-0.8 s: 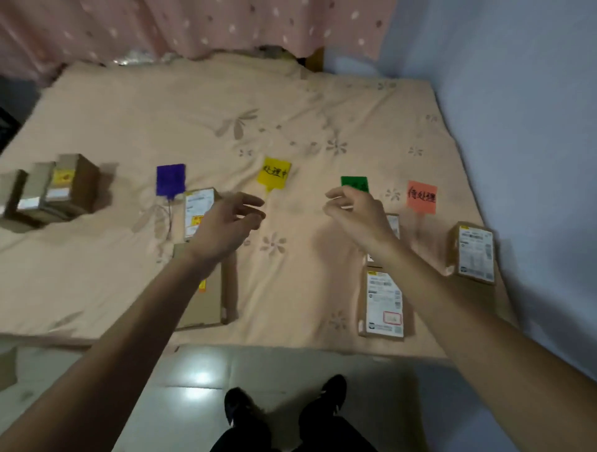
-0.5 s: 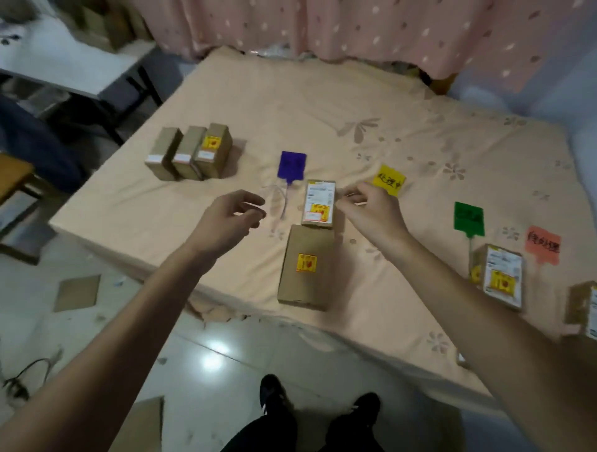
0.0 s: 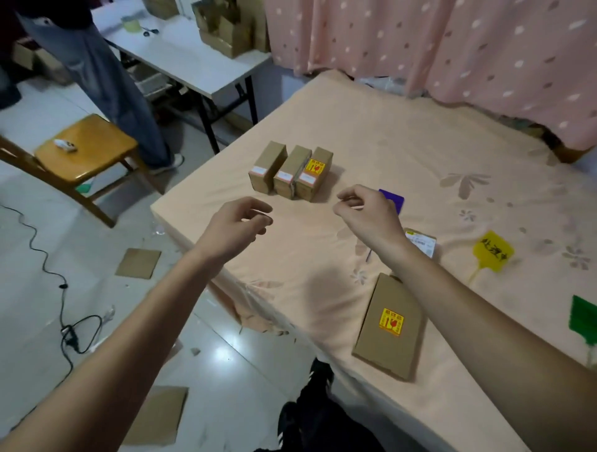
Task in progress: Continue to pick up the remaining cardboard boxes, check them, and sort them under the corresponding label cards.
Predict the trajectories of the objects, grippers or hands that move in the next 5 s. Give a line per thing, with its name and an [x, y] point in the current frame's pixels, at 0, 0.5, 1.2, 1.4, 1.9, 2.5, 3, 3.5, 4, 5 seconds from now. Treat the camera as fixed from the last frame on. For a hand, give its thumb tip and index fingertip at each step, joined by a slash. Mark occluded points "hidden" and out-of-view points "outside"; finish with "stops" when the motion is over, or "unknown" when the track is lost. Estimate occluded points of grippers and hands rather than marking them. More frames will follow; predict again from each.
narrow cardboard box with yellow fragile sticker: [315, 173] [315, 173] [316, 169] [317, 171] [370, 81] [440, 186] [505, 299] [512, 316] stops
left hand: [267, 219]/[273, 214] [281, 183]/[286, 180] [288, 175]/[293, 177] [288, 171]/[295, 170] [343, 84]/[350, 83] [417, 176]/[424, 169] [454, 268]/[467, 263] [443, 282]/[452, 283] [415, 230]/[421, 230] [236, 179]/[241, 180]
right hand: [339, 206]/[335, 202] [320, 182]/[316, 176] [301, 182]/[305, 171] [297, 184]/[304, 174] [376, 77]/[420, 45] [452, 173]/[473, 149] [512, 285]/[541, 273] [495, 298]/[544, 303] [495, 230]/[502, 223] [275, 171]/[308, 160]

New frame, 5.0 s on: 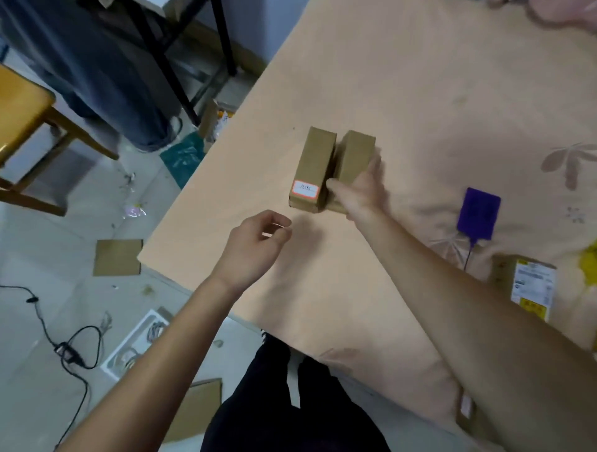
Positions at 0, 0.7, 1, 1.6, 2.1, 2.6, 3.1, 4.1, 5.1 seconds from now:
narrow cardboard box with red-bordered white label: [353, 168] [542, 132] outside outside outside outside hidden hidden hidden
narrow cardboard box with red-bordered white label: [312, 169] [312, 169] [312, 169] [312, 169] [312, 169] [312, 169] [312, 169] [378, 126] outside
left hand: [286, 229]/[293, 228] [521, 146]/[484, 64] outside outside outside outside/[592, 356] [326, 231]/[326, 219] [357, 126]/[348, 118] outside
right hand: [327, 183]/[370, 154] [575, 167]/[582, 97] outside outside outside outside [423, 225]/[419, 221] [393, 148]/[395, 155] outside

